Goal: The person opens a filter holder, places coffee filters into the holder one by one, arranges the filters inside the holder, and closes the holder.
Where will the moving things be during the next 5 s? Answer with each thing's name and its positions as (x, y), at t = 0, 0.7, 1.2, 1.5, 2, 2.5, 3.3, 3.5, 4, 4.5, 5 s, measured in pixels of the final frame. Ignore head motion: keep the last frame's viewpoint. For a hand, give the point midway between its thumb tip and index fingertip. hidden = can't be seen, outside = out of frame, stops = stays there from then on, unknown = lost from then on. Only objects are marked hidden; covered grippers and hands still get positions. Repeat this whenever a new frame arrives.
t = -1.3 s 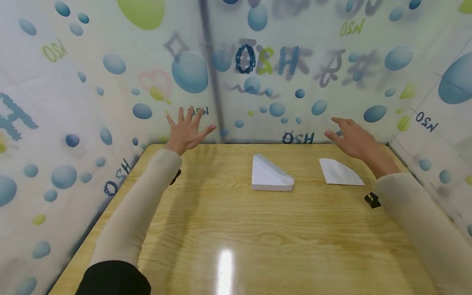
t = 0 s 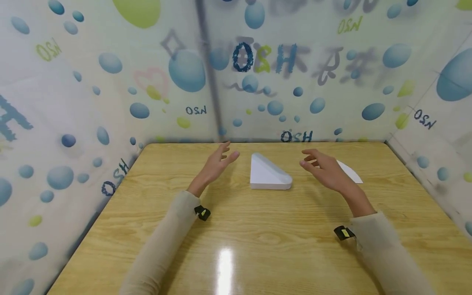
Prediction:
left hand: (230, 146) (246, 158) (251, 159) (254, 161) (255, 161) (255, 159) (255, 158) (254, 159) (253, 164) (254, 173) (255, 178)
right hand: (297, 156) (294, 161) (293, 162) (293, 163) (291, 164) (291, 164) (289, 164) (287, 164) (280, 165) (274, 167) (266, 170)

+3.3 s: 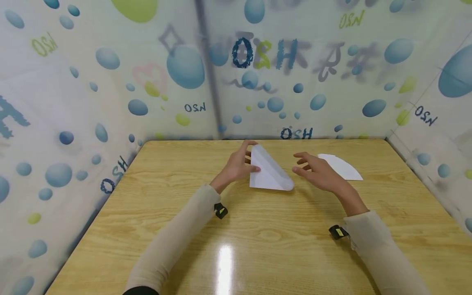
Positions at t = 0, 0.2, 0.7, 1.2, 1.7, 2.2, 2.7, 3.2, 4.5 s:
left hand: (255, 155) (254, 156) (253, 161) (254, 171) (255, 176) (255, 177) (255, 178) stops
right hand: (289, 161) (287, 161) (280, 163) (274, 165) (266, 168) (263, 171) (264, 174) (264, 175) (267, 174)

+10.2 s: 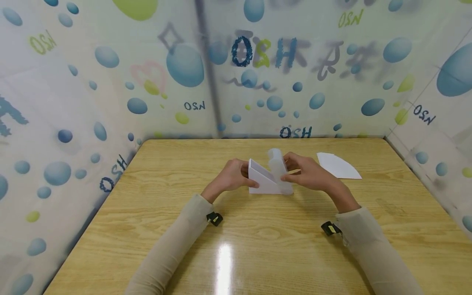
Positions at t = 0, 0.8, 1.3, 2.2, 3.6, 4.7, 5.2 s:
right hand: (277, 171) (278, 171) (278, 171) (279, 171) (283, 168) stops

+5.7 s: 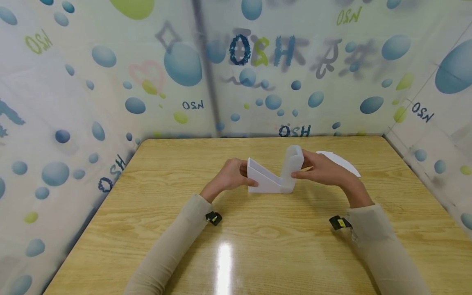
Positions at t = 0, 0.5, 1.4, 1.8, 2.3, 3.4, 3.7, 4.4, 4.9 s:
right hand: (287, 167) (289, 166) (292, 164) (294, 165) (296, 164) (303, 166) (305, 167) (309, 169) (310, 170)

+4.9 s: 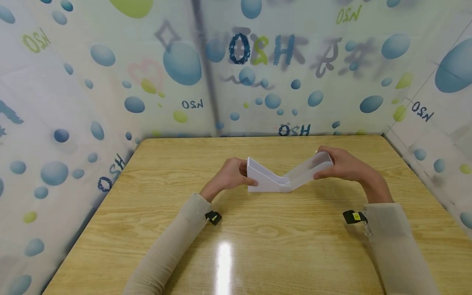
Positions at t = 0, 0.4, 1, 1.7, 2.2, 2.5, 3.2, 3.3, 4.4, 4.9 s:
right hand: (310, 169) (310, 170) (313, 168) (338, 156) (348, 165) (350, 169) (351, 170) stops

